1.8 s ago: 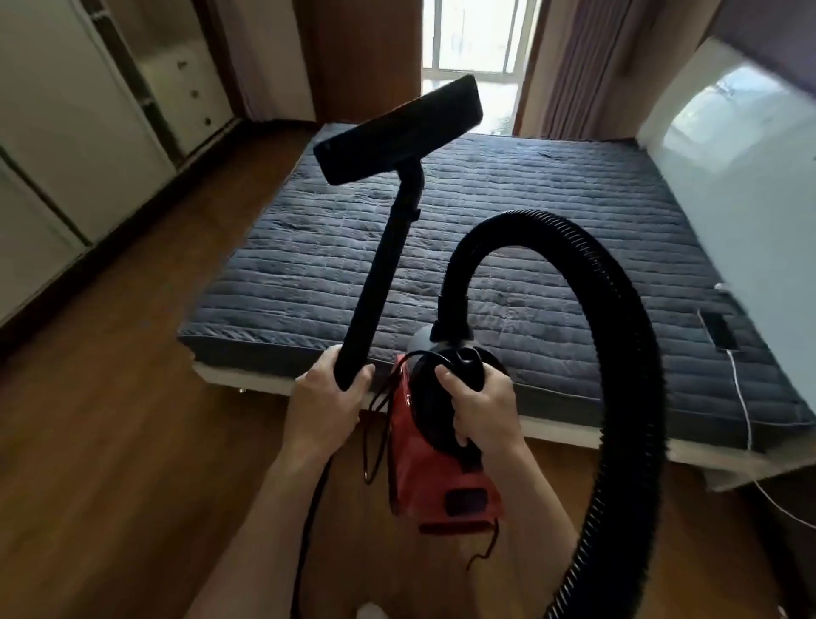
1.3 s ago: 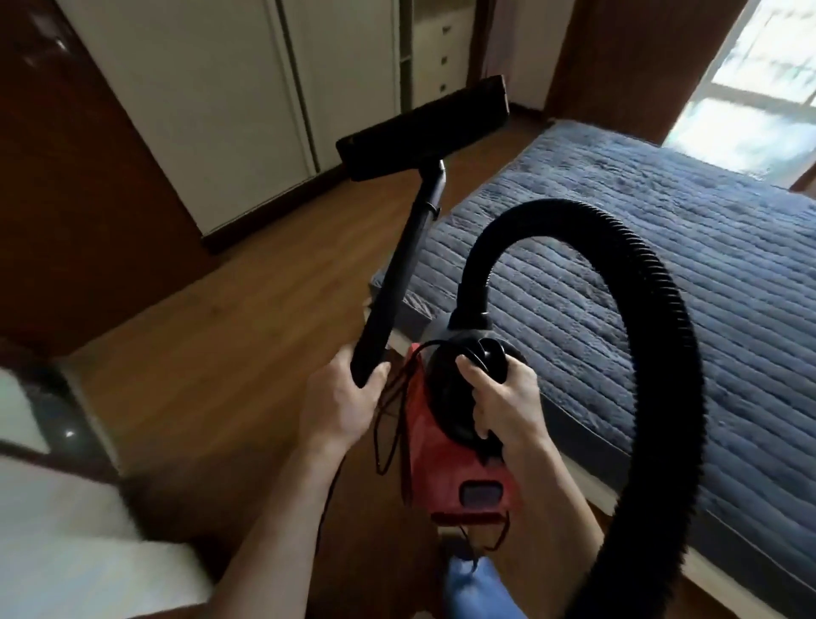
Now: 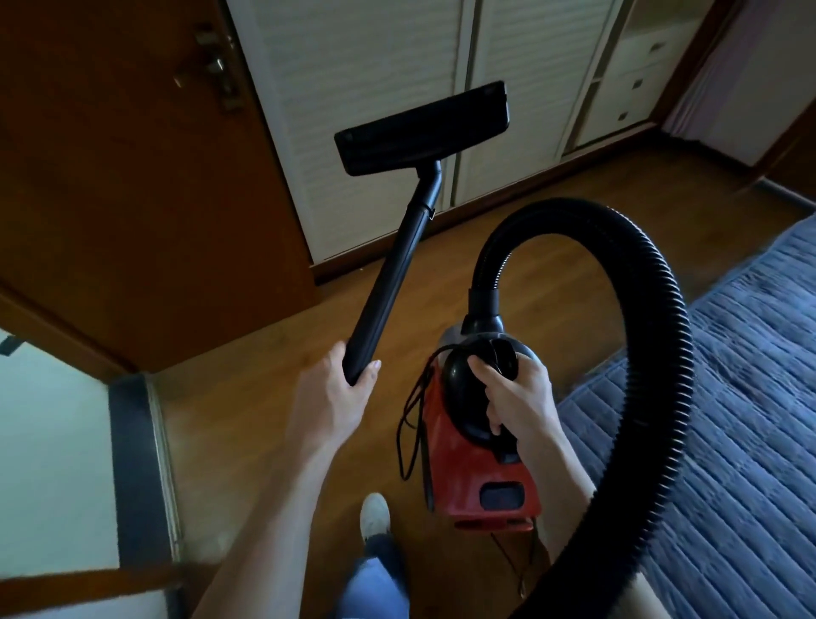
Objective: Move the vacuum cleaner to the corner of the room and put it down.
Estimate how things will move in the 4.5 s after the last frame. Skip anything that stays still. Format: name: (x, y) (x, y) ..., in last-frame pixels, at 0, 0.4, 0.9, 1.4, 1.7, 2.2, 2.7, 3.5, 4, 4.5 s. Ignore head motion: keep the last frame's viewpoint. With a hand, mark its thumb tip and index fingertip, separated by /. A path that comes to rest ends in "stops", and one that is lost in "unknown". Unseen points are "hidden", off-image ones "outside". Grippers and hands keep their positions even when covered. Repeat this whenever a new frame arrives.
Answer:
red canister vacuum cleaner: (479, 437) (433, 292) (470, 214) (546, 145) (569, 129) (596, 85) (628, 65) (726, 53) (783, 27) outside
black vacuum wand with floor nozzle: (403, 255) (396, 151) (453, 104) (536, 60) (569, 49) (615, 9) (653, 3) outside outside outside
left hand: (377, 359)/(358, 364) (363, 233)/(353, 233) (417, 164)/(407, 168) (498, 105)/(486, 113) (531, 90)/(519, 97) (574, 47)/(570, 50) (610, 36)/(608, 40) (707, 21)/(703, 24) (770, 3)/(767, 5) outside/(815, 5)
right hand: (476, 359)/(481, 381) (447, 236)/(448, 249) (483, 168)/(482, 183) (560, 108)/(557, 127) (582, 99)/(579, 115) (615, 66)/(613, 73) (649, 48)/(647, 52) (746, 37)/(744, 44) (806, 15)/(800, 23) outside

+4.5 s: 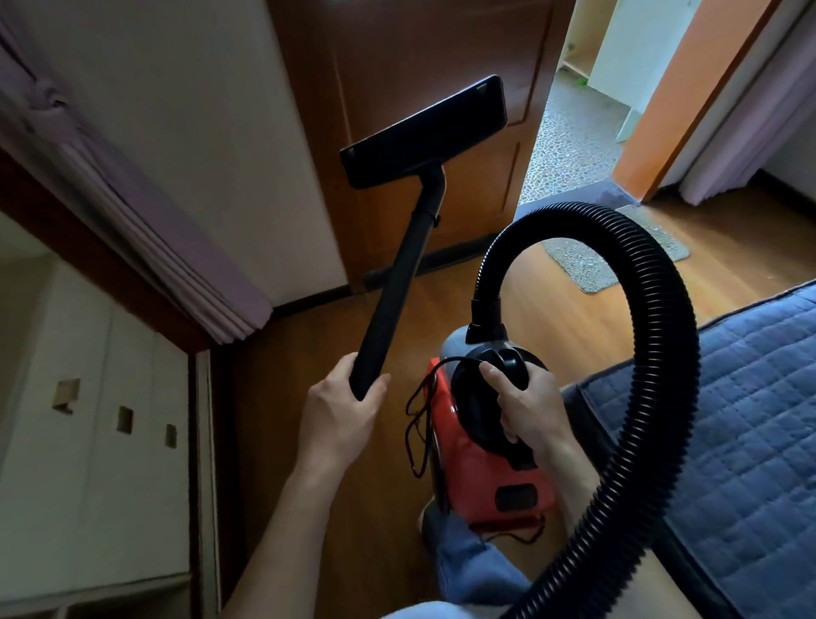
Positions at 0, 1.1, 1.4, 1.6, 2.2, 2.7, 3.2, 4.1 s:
red canister vacuum cleaner: (490, 437) (539, 176) (558, 131) (580, 126) (679, 123) (780, 109) outside outside
black vacuum wand with floor nozzle: (408, 262) (528, 63) (574, 28) (607, 22) (735, 32) outside outside outside
left hand: (385, 376)/(377, 371) (492, 124)/(490, 121) (524, 87)/(524, 82) (553, 75)/(551, 75) (667, 76)/(656, 81) (752, 61)/(737, 68) outside/(808, 50) outside
right hand: (484, 365)/(495, 391) (547, 140)/(549, 151) (581, 105)/(581, 112) (608, 100)/(605, 110) (706, 99)/(701, 114) (808, 79)/(798, 103) outside outside

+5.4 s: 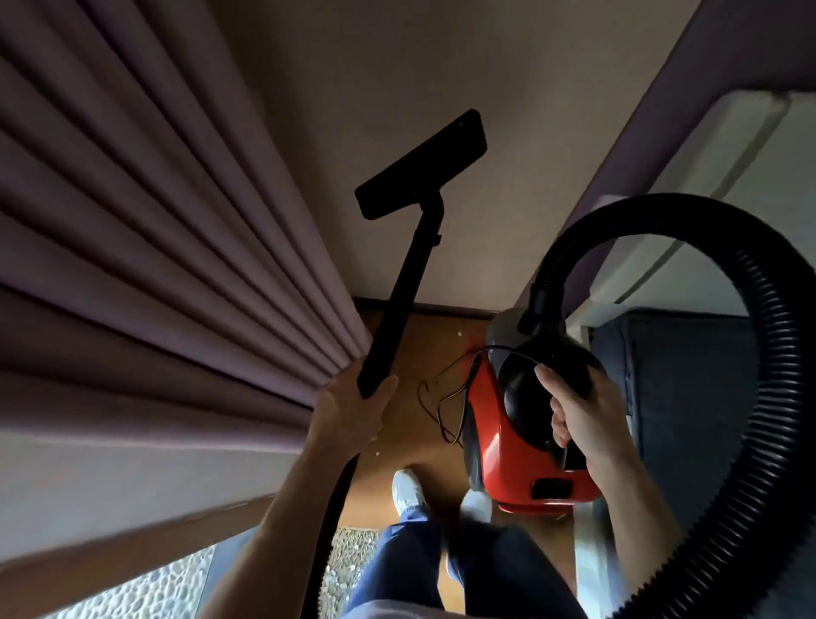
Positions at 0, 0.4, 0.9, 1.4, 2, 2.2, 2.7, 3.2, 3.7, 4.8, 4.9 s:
red canister vacuum cleaner: (527, 428) (546, 388) (516, 375) (483, 376) (475, 381) (476, 385) (476, 377) (469, 371) (470, 368) (478, 371) (478, 371)
black vacuum wand with floor nozzle: (411, 274) (420, 292) (424, 337) (428, 339) (436, 320) (440, 321) (452, 313) (451, 306) stops
left hand: (387, 376)/(383, 374) (420, 368)/(410, 371) (434, 365)/(435, 352) (447, 347)/(440, 337) (443, 326)/(441, 319) (443, 320)/(441, 309) (455, 306)/(452, 296) stops
right hand: (539, 370)/(556, 395) (536, 353)/(554, 373) (510, 350)/(518, 361) (481, 343)/(486, 349) (470, 350)/(475, 357) (471, 354)/(475, 361) (469, 353)/(474, 362) (465, 349)/(468, 355) (465, 345)/(469, 349) (477, 355)/(481, 352) (480, 351)/(482, 348)

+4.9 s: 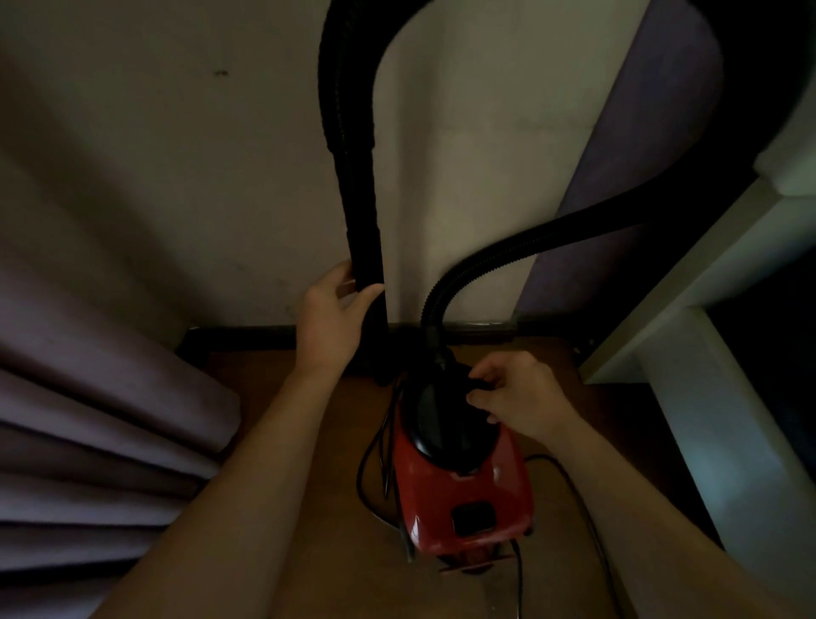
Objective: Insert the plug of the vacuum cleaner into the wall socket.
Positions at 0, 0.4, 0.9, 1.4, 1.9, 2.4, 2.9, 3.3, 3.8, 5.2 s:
black vacuum wand with floor nozzle: (369, 274) (365, 275) (366, 271) (443, 255) (433, 207) (388, 158) (380, 95) (391, 66) (388, 57) (397, 48)
black power plug: (479, 384) (521, 335) (748, 299) outside outside outside outside outside outside outside
left hand: (376, 283)/(366, 260) (370, 242)/(357, 215) (346, 133)/(268, 14) outside outside outside outside outside outside outside
right hand: (467, 397)/(470, 388) (491, 347)/(492, 341) (768, 293)/(683, 272) outside outside outside outside outside outside outside

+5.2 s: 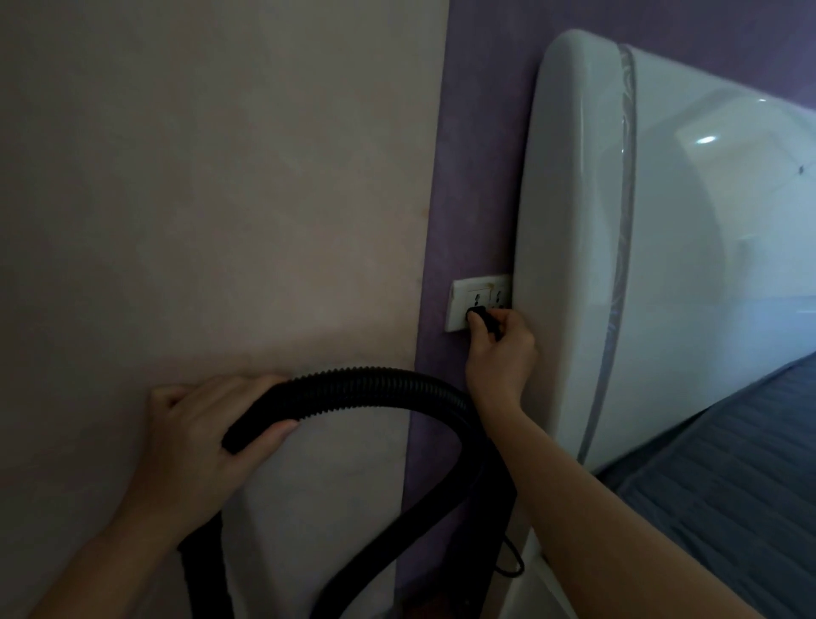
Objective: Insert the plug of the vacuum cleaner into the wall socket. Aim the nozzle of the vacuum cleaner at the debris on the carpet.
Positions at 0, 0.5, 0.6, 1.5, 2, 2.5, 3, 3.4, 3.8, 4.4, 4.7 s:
black vacuum wand with floor nozzle: (207, 574) outside outside outside outside hidden hidden hidden hidden hidden hidden
left hand: (289, 412)/(285, 387) (281, 445)/(279, 390) (277, 463)/(277, 397) outside/(203, 586) outside outside unknown
right hand: (478, 315)/(484, 314) (458, 348)/(489, 312) (461, 353)/(502, 304) (343, 427)/(346, 393) (104, 432)/(136, 391) outside unknown

